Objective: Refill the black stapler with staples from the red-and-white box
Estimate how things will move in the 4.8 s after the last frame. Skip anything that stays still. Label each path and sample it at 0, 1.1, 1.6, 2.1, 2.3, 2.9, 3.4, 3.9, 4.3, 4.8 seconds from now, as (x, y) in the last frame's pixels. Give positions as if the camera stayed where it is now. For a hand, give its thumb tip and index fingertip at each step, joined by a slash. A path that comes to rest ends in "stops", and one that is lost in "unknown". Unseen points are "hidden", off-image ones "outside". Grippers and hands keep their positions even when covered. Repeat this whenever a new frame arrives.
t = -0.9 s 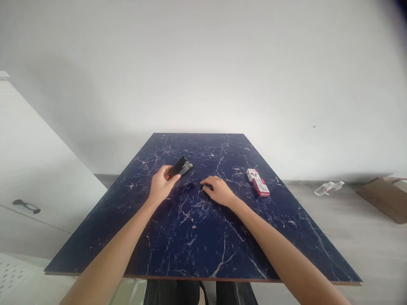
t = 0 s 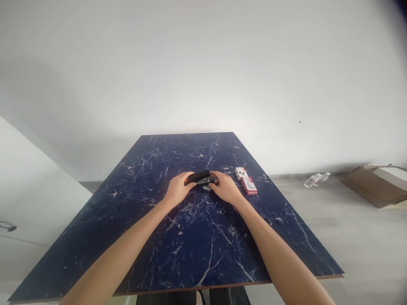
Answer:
black stapler: (200, 178) (194, 180) (189, 179) (191, 181) (192, 183) (192, 182) (191, 182) (191, 184) (191, 182) (205, 190)
strip of staples: (207, 188) (207, 188) (207, 189) (212, 178) (212, 182) hidden hidden hidden hidden hidden
left hand: (194, 182)/(195, 174) (184, 184)/(186, 173) (181, 184)/(182, 173) (181, 185)/(185, 176) (181, 186)/(185, 177) (181, 186)/(185, 176) (181, 186)/(185, 176) (181, 187)/(185, 176) (183, 188)/(181, 173) (204, 207)/(205, 194)
right hand: (211, 184)/(209, 174) (212, 182)/(209, 179) (206, 191)/(206, 191) (215, 178)/(211, 177) (211, 183)/(209, 178) (217, 187)/(211, 185) (212, 186)/(210, 185) (216, 192)/(213, 184) (209, 196)/(210, 193) (203, 190)/(208, 184)

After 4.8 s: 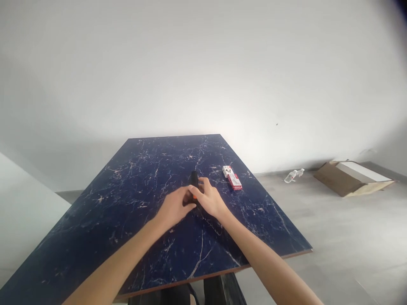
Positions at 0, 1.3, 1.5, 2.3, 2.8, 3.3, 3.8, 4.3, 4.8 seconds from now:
black stapler: (194, 187) (240, 172) (241, 172) (194, 179) (120, 176) (119, 176) (118, 177) (118, 176) (121, 178)
red-and-white staple box: (232, 178) (232, 178) (232, 178) (186, 185) (111, 180) stops
left hand: (194, 203)/(194, 191) (198, 198)/(200, 185) (221, 194)/(218, 176) (187, 199)/(191, 176) (116, 191)/(116, 174) (110, 192)/(118, 176) (107, 192)/(114, 177) (107, 185)/(112, 179) (105, 185)/(110, 183)
right hand: (192, 187)/(196, 182) (240, 173)/(243, 169) (241, 175)/(241, 170) (192, 185)/(194, 175) (117, 183)/(123, 177) (124, 190)/(121, 179) (120, 192)/(116, 176) (132, 176)/(124, 162) (133, 175)/(125, 170)

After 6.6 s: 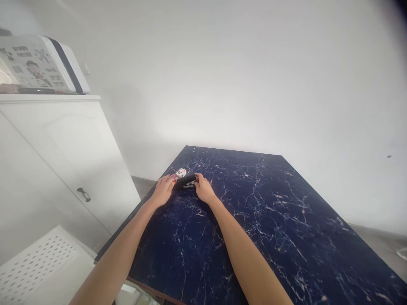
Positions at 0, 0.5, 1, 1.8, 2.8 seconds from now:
left hand: (172, 182)/(175, 178) (175, 183)/(177, 178) (176, 184)/(178, 179) (172, 182)/(174, 175) (163, 177)/(165, 176)
right hand: (198, 183)/(194, 175) (206, 182)/(199, 180) (207, 183)/(203, 179) (200, 186)/(200, 179) (209, 200)/(204, 197)

